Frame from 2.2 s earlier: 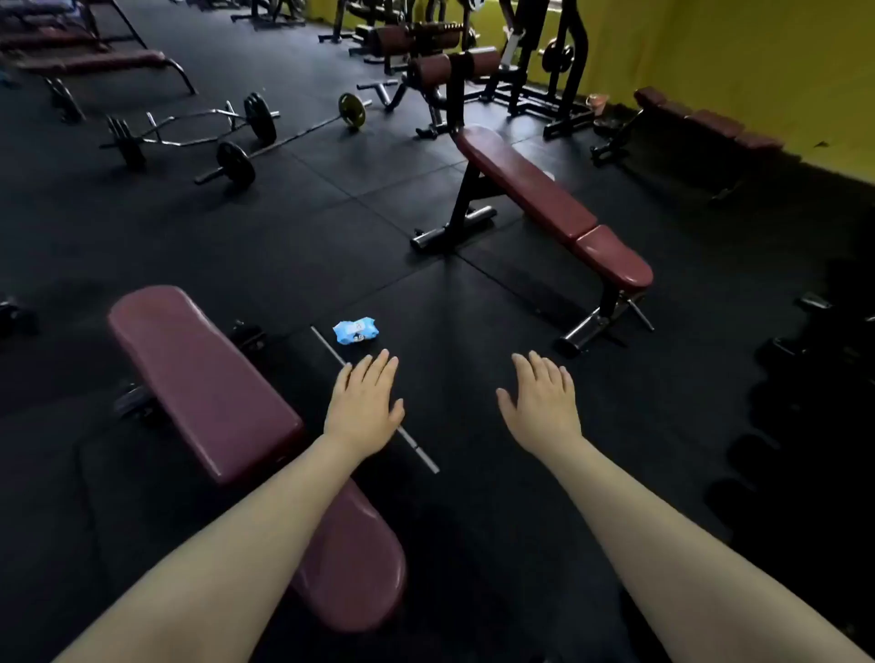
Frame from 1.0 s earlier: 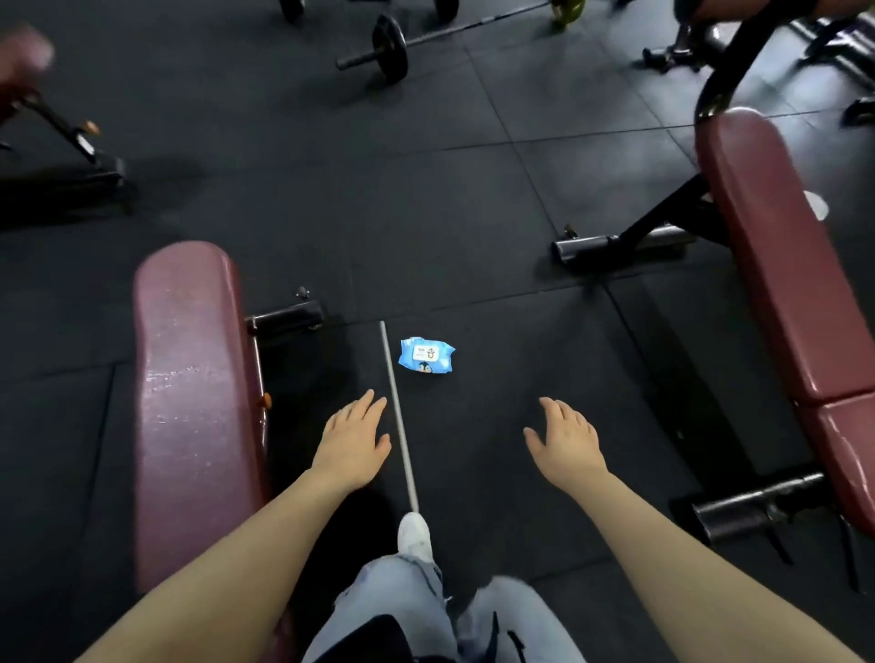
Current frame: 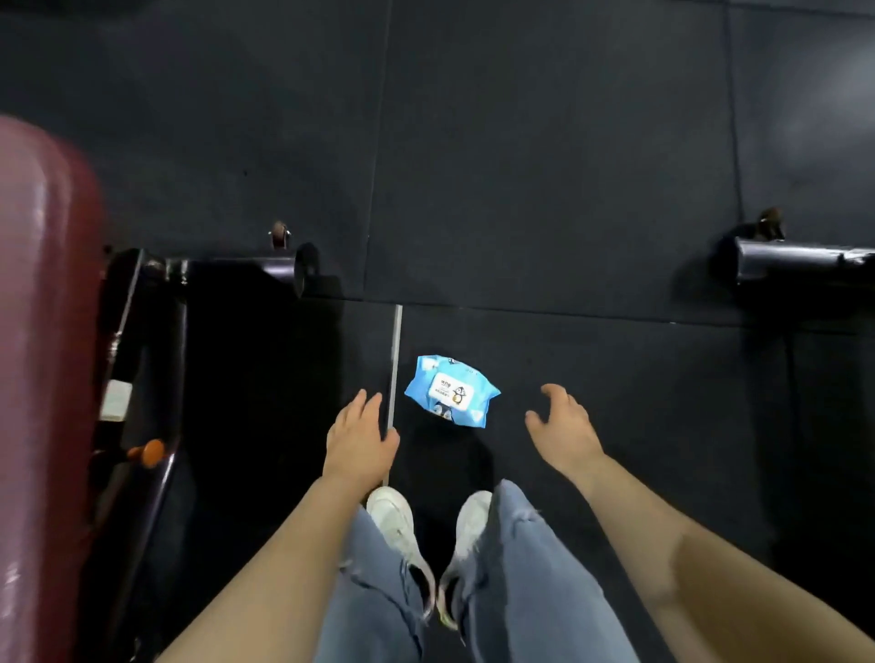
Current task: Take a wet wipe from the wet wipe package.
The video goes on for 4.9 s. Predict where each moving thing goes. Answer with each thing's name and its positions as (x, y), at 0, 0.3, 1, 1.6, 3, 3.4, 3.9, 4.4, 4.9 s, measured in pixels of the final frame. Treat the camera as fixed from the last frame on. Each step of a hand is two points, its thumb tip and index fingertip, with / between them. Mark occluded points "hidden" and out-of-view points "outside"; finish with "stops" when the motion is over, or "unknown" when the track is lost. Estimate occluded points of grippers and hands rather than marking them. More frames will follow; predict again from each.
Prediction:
blue wet wipe package: (451, 391) (448, 388) (452, 393) (422, 271) (420, 275) (422, 278) (418, 267) stops
white wet wipe: hidden hidden hidden hidden hidden hidden (455, 256) (473, 302) (471, 334)
left hand: (393, 427)/(376, 391) (420, 402)/(422, 391) (435, 358)/(426, 363) (399, 273)/(415, 284) (406, 256)/(408, 264) (409, 255)/(412, 262) (403, 250)/(402, 252) (398, 243)/(399, 246) (395, 244)/(400, 247)
right hand: (530, 413)/(544, 388) (460, 399)/(462, 389) (459, 368)/(461, 375) (465, 264)/(448, 263) (444, 274)/(441, 274) (440, 274)/(444, 279) (476, 251)/(472, 254) (479, 254)/(479, 240) (445, 282)/(424, 265)

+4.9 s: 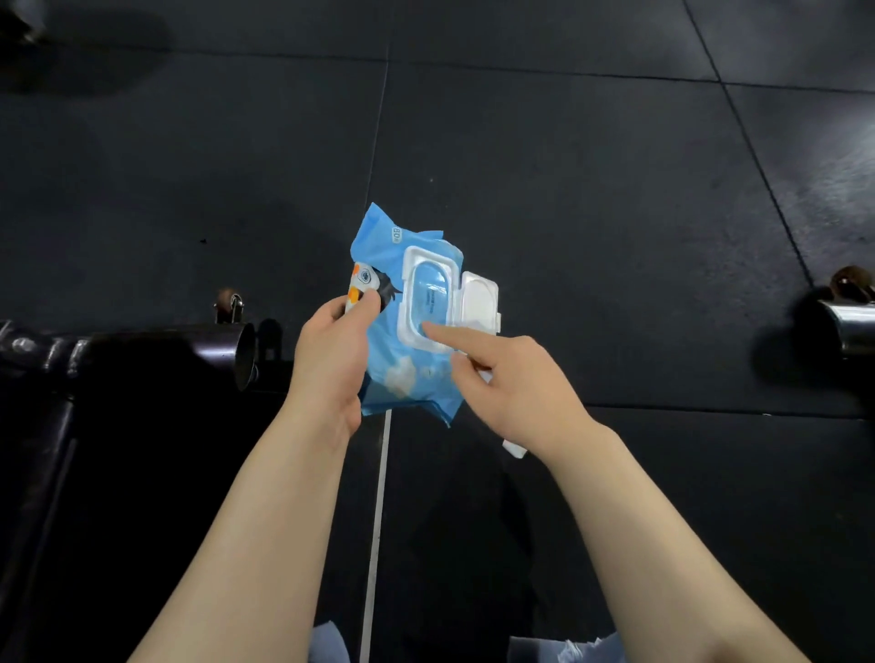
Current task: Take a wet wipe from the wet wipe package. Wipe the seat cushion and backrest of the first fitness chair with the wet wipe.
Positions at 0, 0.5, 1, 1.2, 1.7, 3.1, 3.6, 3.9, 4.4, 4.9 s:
blue wet wipe package: (410, 314) (410, 312) (423, 361) (445, 423) (433, 454) stops
white wet wipe: (514, 446) (516, 392) (497, 440) (520, 432) (476, 380) (431, 357) (413, 351) (385, 349) outside hidden
left hand: (374, 288)/(382, 295) (375, 285)/(385, 289) (390, 332)/(405, 340) (404, 377)/(378, 359) (451, 377)/(460, 361) (391, 339)/(397, 311) (383, 346)/(368, 362) (349, 378)/(384, 354) unknown
right hand: (461, 351)/(424, 323) (524, 285)/(482, 292) (452, 339)/(444, 358) (486, 344)/(499, 372) (473, 365)/(454, 338) (462, 353)/(451, 322) (436, 353)/(438, 364) (403, 356)/(368, 380) outside unknown

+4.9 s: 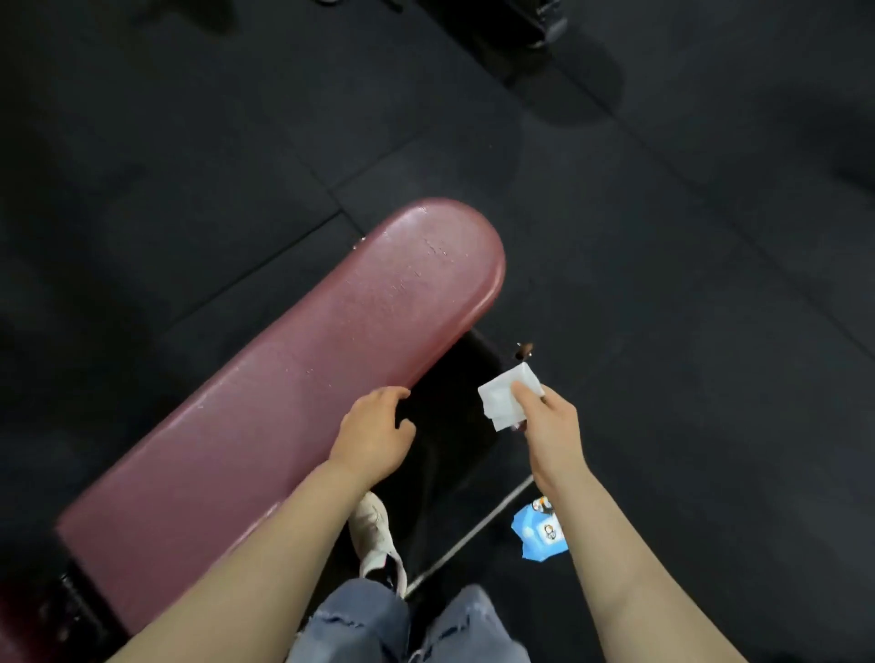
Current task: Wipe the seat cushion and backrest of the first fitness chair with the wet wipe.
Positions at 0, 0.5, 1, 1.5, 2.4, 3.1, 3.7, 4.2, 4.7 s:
white wet wipe: (509, 396) (461, 225) (423, 204) (292, 311) (329, 291) (354, 277) (342, 320) (475, 242) (468, 241)
left hand: (405, 420)/(405, 388) (389, 340)/(376, 318) (367, 328)/(348, 308) (306, 411)/(282, 390) (327, 407)/(302, 379) (329, 415)/(302, 389) (335, 406)/(308, 375) (340, 422)/(317, 388) (330, 435)/(301, 415)
right hand: (517, 391)/(511, 409) (469, 210)/(459, 228) (422, 209)/(418, 199) (302, 332)/(286, 325) (326, 310)/(323, 305) (356, 295)/(342, 281) (339, 334)/(335, 338) (479, 249)/(471, 242) (470, 250)/(466, 246)

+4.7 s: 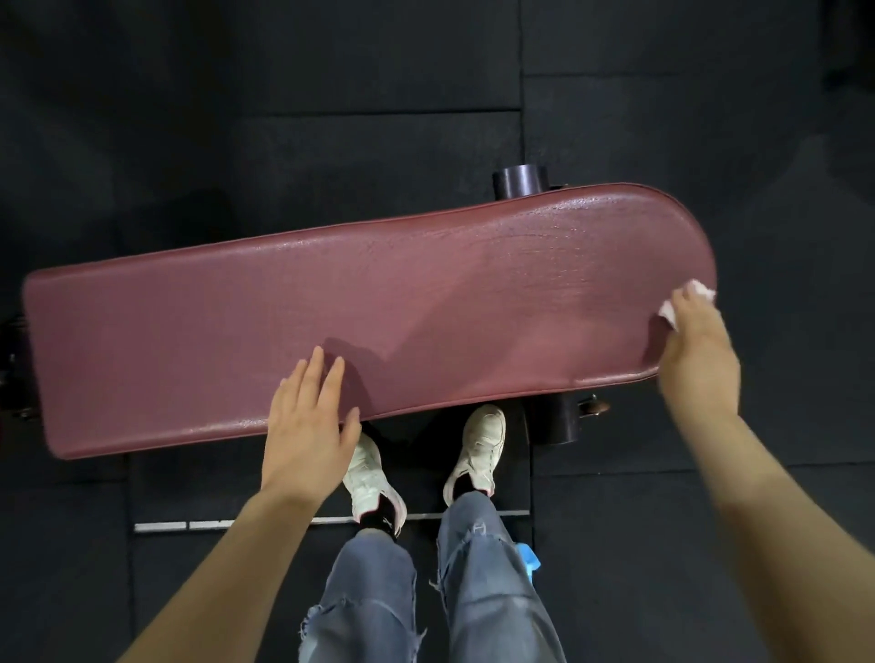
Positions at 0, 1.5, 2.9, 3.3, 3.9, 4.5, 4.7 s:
white wet wipe: (686, 302) (510, 341) (633, 374) (384, 400) (423, 392) (412, 228) (423, 297)
left hand: (350, 407)/(333, 358) (365, 410)/(350, 359) (363, 420)/(351, 365) (343, 420)/(330, 366) (336, 423)/(329, 362) (338, 410)/(331, 348) (344, 405)/(338, 343)
right hand: (680, 318)/(673, 303) (503, 366)/(486, 350) (614, 392)/(638, 366) (384, 435)/(370, 400) (450, 429)/(412, 415) (434, 250)/(402, 217) (437, 330)/(419, 316)

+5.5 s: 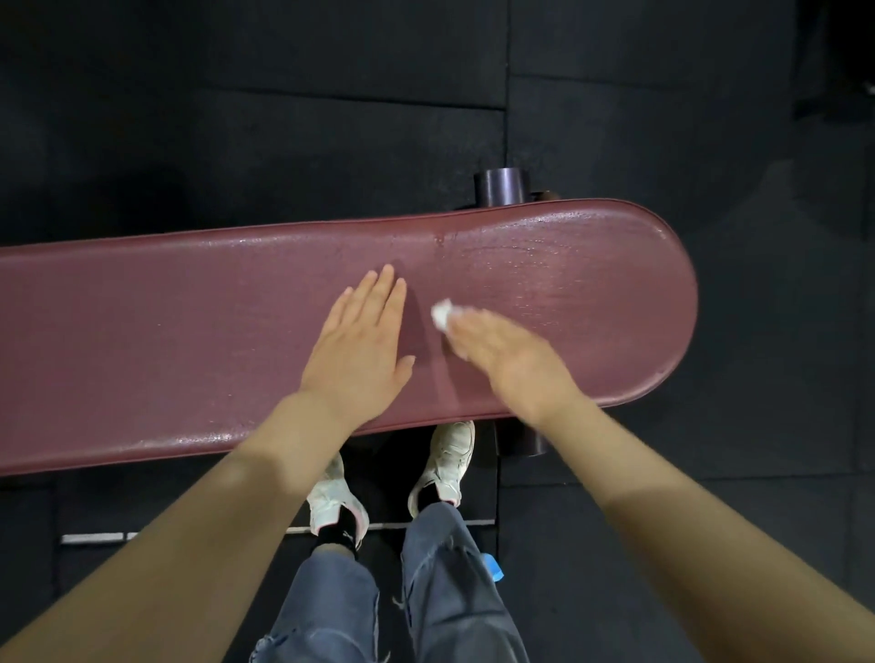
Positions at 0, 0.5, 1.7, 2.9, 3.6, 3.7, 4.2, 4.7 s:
white wet wipe: (444, 316) (458, 378) (527, 215) (640, 269) (689, 346) (678, 272) (693, 344) (695, 325)
left hand: (410, 348)/(395, 272) (411, 360)/(407, 289) (448, 360)/(459, 296) (471, 349)/(488, 286) (495, 327)/(489, 281) (494, 331)/(490, 282) (482, 335)/(484, 278) (482, 366)/(481, 308)
right hand: (494, 350)/(452, 324) (503, 402)/(470, 377) (554, 226)/(552, 213) (649, 294)/(642, 277) (691, 357)/(679, 350) (688, 274)/(673, 272) (701, 355)/(691, 347) (705, 340)/(694, 331)

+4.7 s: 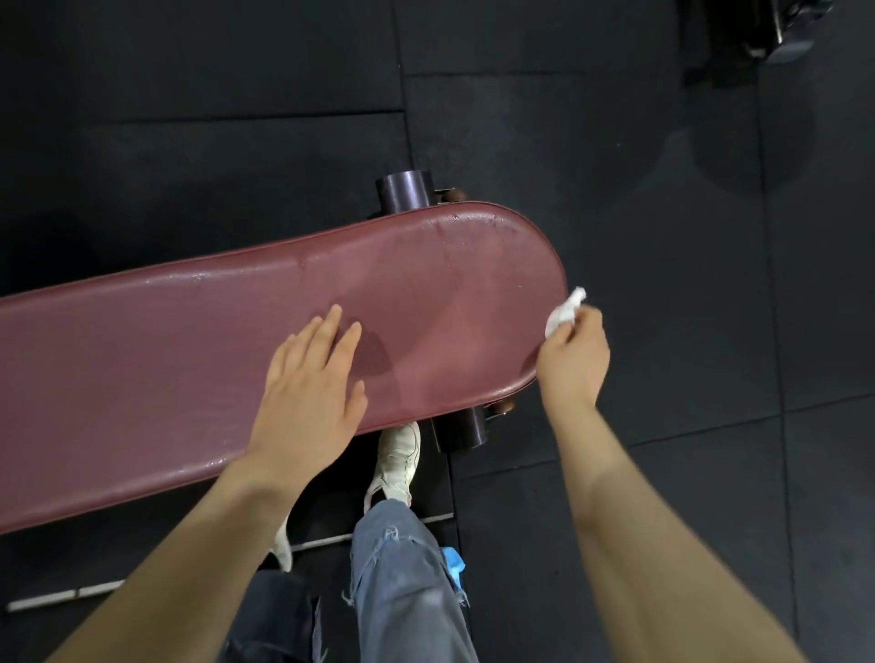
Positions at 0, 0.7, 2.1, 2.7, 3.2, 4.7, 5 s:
white wet wipe: (565, 312) (270, 423) (114, 278) outside outside outside (33, 439)
left hand: (355, 383)/(349, 326) (158, 468)/(151, 402) outside outside outside outside outside
right hand: (573, 325)/(566, 317) (281, 432)/(272, 428) (110, 282)/(130, 279) outside outside outside (34, 460)/(47, 455)

